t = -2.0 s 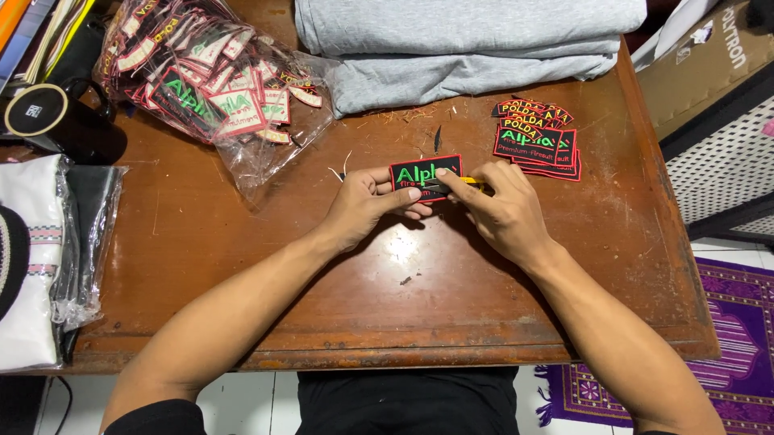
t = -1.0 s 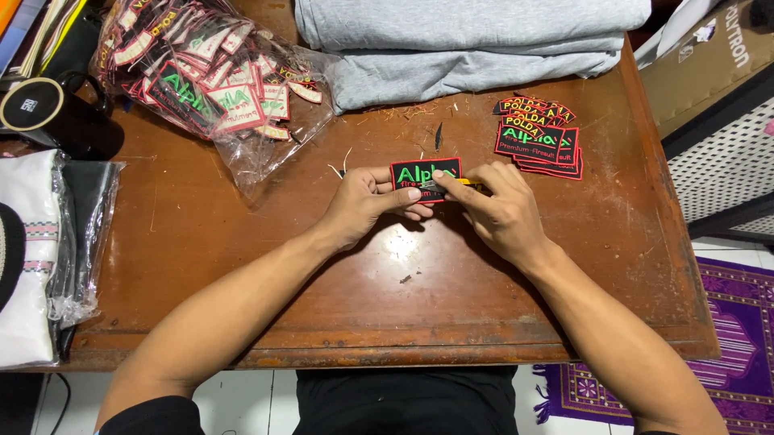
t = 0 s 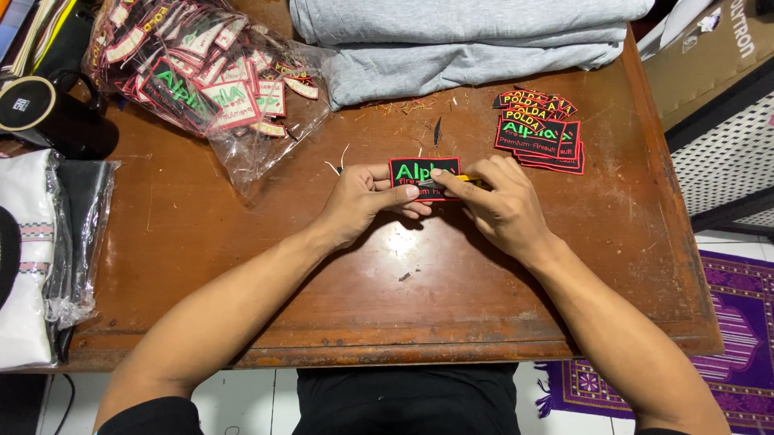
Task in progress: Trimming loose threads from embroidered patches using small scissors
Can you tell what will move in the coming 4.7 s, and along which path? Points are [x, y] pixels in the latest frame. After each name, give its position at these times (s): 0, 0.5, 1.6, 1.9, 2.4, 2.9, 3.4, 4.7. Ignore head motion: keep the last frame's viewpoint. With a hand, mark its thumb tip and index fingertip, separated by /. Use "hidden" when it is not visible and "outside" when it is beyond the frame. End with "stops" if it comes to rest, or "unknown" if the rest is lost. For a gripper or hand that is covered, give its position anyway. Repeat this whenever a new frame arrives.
black Alpha patch with red border: [424, 180] [427, 178] [429, 182] [430, 191] [436, 193] [436, 190] [434, 199] [428, 189]
yellow thread snips: [456, 180] [460, 179] [467, 215] [462, 219] [481, 204] [473, 213] [476, 208] [465, 179]
left hand: [420, 192]/[425, 181] [421, 191]/[426, 180] [430, 200]/[430, 188] [432, 209]/[433, 198] [430, 204]/[432, 159] [429, 201]/[435, 169] [432, 206]/[435, 191] [422, 194]/[426, 179]
right hand: [452, 194]/[437, 178] [460, 188]/[443, 177] [443, 203]/[442, 188] [440, 204]/[440, 198] [456, 190]/[464, 184] [448, 207]/[448, 171] [445, 206]/[443, 195] [463, 188]/[450, 171]

